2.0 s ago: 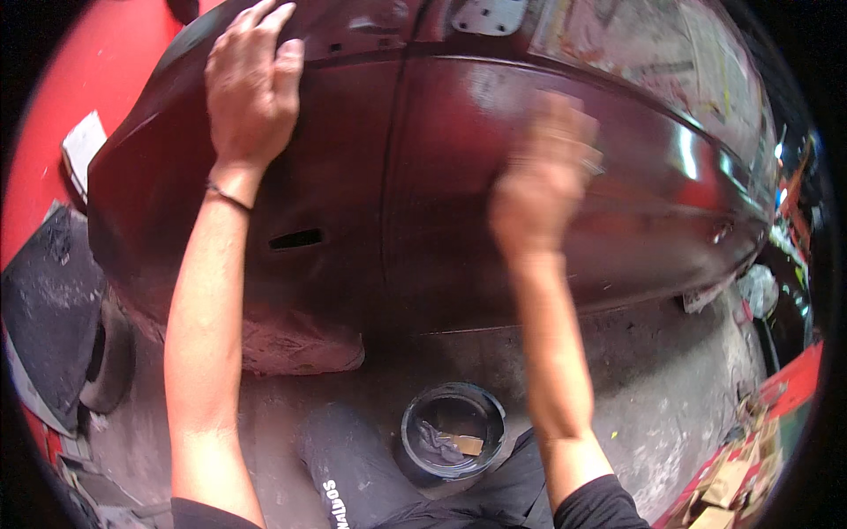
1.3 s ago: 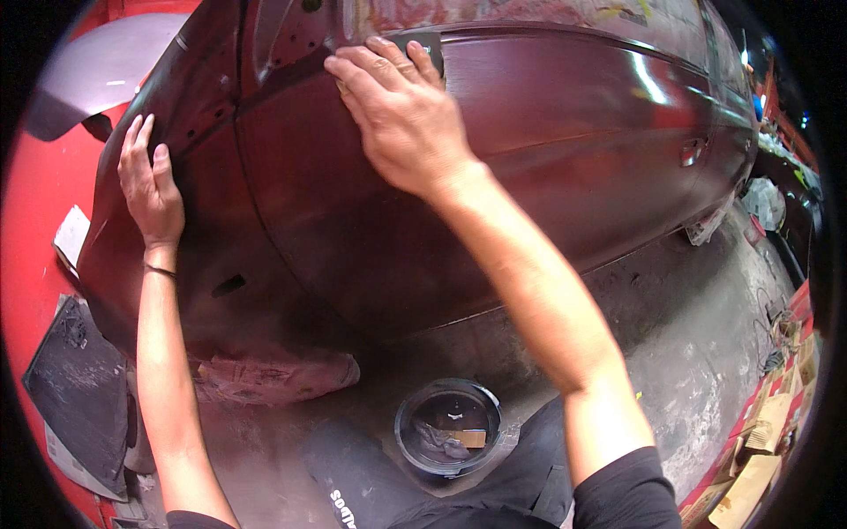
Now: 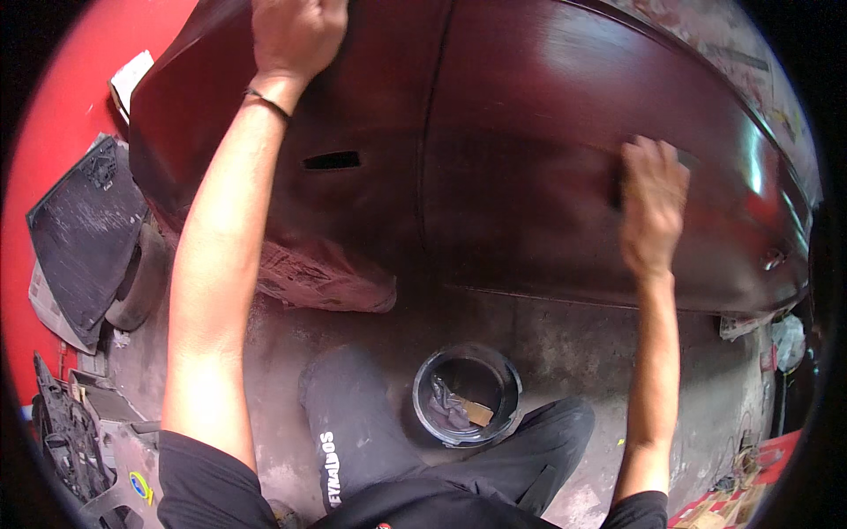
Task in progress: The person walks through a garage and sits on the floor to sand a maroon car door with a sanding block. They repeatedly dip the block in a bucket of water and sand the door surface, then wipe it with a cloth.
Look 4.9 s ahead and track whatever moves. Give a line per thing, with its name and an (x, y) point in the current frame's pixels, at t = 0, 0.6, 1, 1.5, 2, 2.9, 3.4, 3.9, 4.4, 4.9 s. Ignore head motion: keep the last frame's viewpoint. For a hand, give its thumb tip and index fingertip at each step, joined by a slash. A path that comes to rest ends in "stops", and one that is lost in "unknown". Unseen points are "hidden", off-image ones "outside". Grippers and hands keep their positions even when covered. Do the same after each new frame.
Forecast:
dark gray sanding block: (658, 172) (544, 69) (551, 56) (685, 146) (756, 175) (687, 167) (540, 333) (475, 394) (551, 380) (748, 273)
right hand: (635, 180)/(628, 145) (492, 82)/(489, 37) (489, 52)/(487, 7) (667, 128)/(690, 100) (757, 161)/(762, 148) (706, 181)/(696, 140) (558, 329)/(549, 319) (470, 392)/(471, 387) (557, 386)/(560, 378) (770, 273)/(747, 262)

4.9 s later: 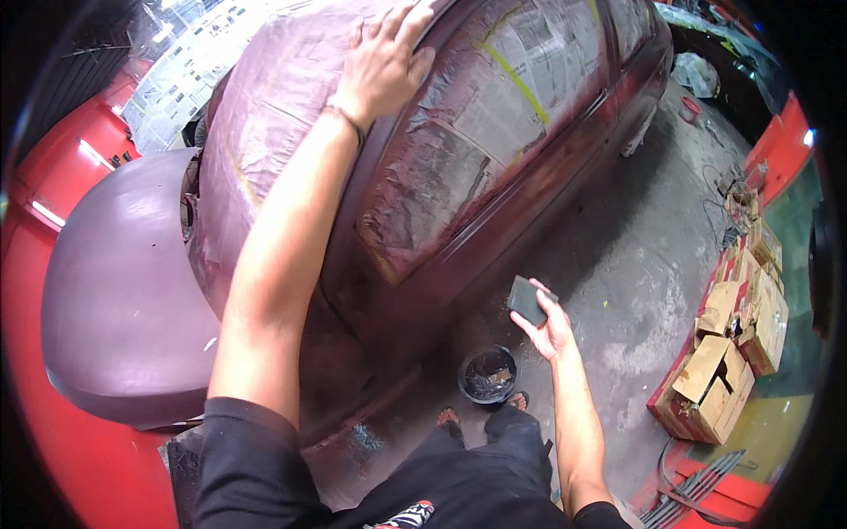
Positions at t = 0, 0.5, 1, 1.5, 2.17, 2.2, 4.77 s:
dark gray sanding block: (529, 302) (508, 219) (516, 210) (521, 233) hidden hidden (401, 326)
left hand: (435, 55)/(429, 16) (471, 61)/(454, 3) (477, 71)/(465, 8) (475, 70)/(471, 14) (451, 71)/(453, 21) (453, 71)/(456, 21) (469, 51)/(466, 9)
right hand: (542, 294)/(535, 281) (497, 217)/(519, 205) (502, 210)/(522, 198) (511, 237)/(528, 224) (450, 278)/(471, 264) (436, 286)/(459, 272) (385, 335)/(398, 313)

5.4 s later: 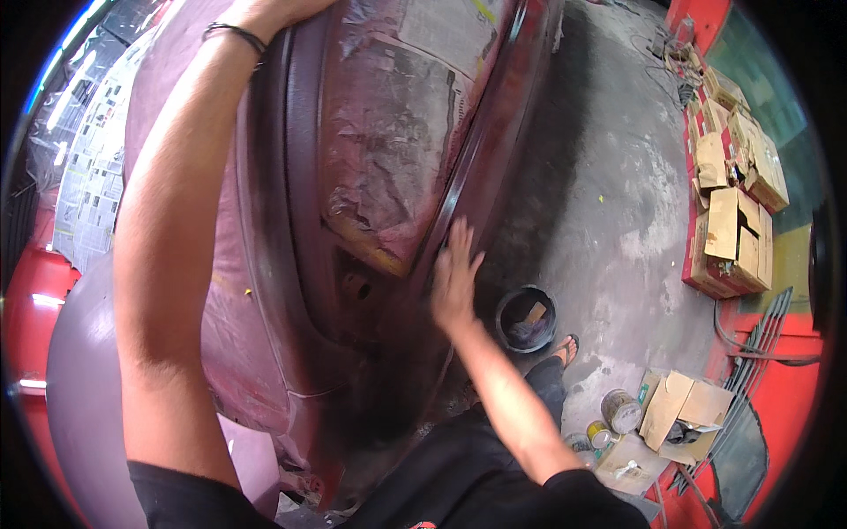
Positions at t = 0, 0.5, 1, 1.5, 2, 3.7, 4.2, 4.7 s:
dark gray sanding block: (473, 268) (513, 220) (480, 242) (447, 265) (446, 214) hidden hidden hidden
left hand: outside outside outside outside outside (327, 76)/(312, 12) unknown
right hand: (443, 256)/(458, 224) (535, 213)/(525, 198) (420, 271)/(439, 237) (434, 280)/(447, 251) (428, 230)/(443, 198) (428, 248)/(449, 214) (387, 352)/(402, 314) (415, 336)/(432, 309)

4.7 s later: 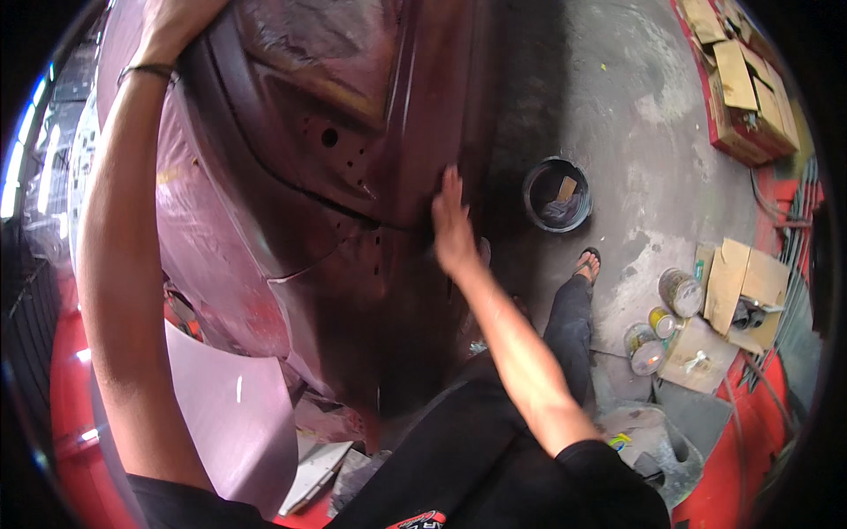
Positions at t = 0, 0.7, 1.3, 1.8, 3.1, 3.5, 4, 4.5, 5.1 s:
right hand: (436, 200)/(451, 171) (461, 150)/(472, 131) (436, 171)/(451, 141) (429, 145)/(447, 112) outside (411, 12)/outside (418, 2)/outside (435, 5)/outside outside

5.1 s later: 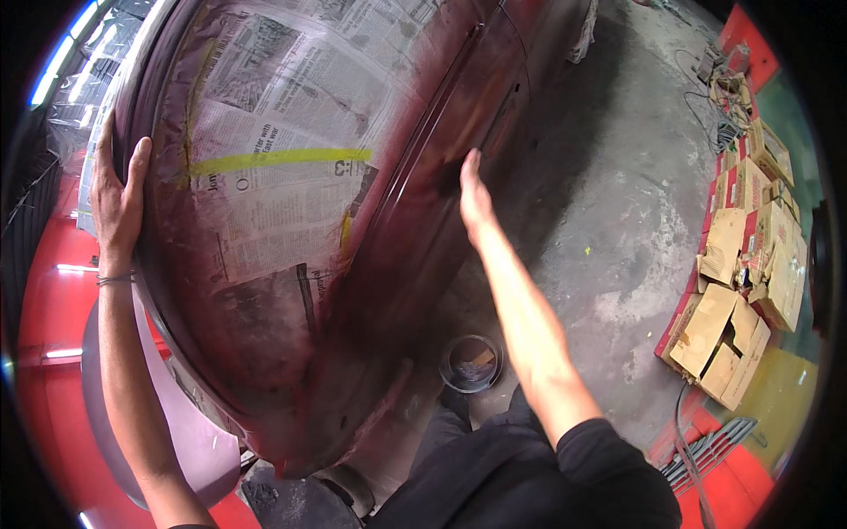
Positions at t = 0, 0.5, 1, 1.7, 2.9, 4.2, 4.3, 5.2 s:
dark gray sanding block: hidden hidden hidden hidden (522, 301) (551, 350) (550, 349) hidden
left hand: (142, 142)/(113, 110) (145, 147)/(108, 117) (148, 148)/(98, 121) (143, 138)/(95, 120) (202, 193)/(179, 162) (519, 318)/(517, 321) (522, 319)/(526, 323) (418, 243)/(409, 198)
right hand: (445, 188)/(459, 170) (469, 141)/(480, 132) (441, 111)/(460, 90) (390, 272)/(378, 242) (536, 302)/(529, 274) (559, 346)/(556, 339) (560, 344)/(558, 336) (400, 197)/(426, 166)

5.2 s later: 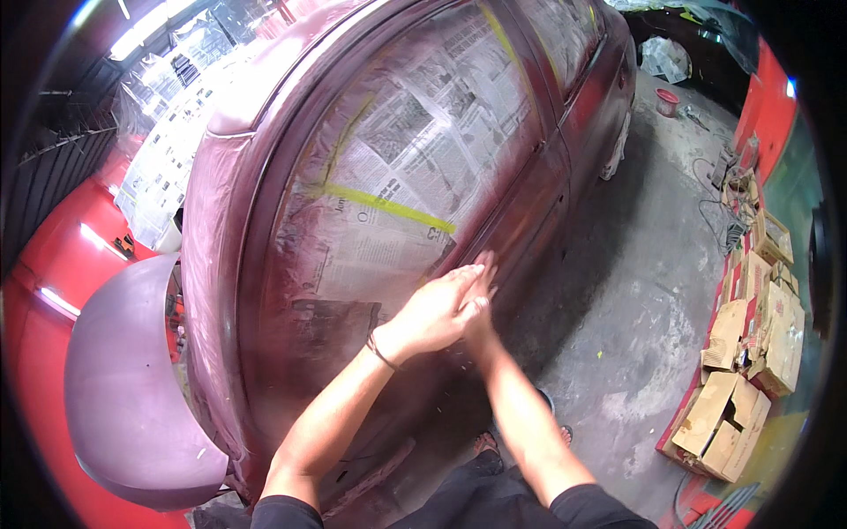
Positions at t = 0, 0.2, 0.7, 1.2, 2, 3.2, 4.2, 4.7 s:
left hand: (484, 303)/(480, 269) (468, 290)/(464, 258) (468, 293)/(470, 259) (393, 169)/(401, 156) (379, 23)/(393, 7) (380, 21)/(389, 4) (389, 21)/(402, 0) (398, 17)/outside
right hand: (458, 275)/(483, 254) (434, 288)/(460, 263) (420, 299)/(453, 274) (423, 311)/(449, 286) (484, 224)/(505, 204) (514, 187)/(531, 174) (543, 183)/(554, 181) (555, 183)/(562, 183)

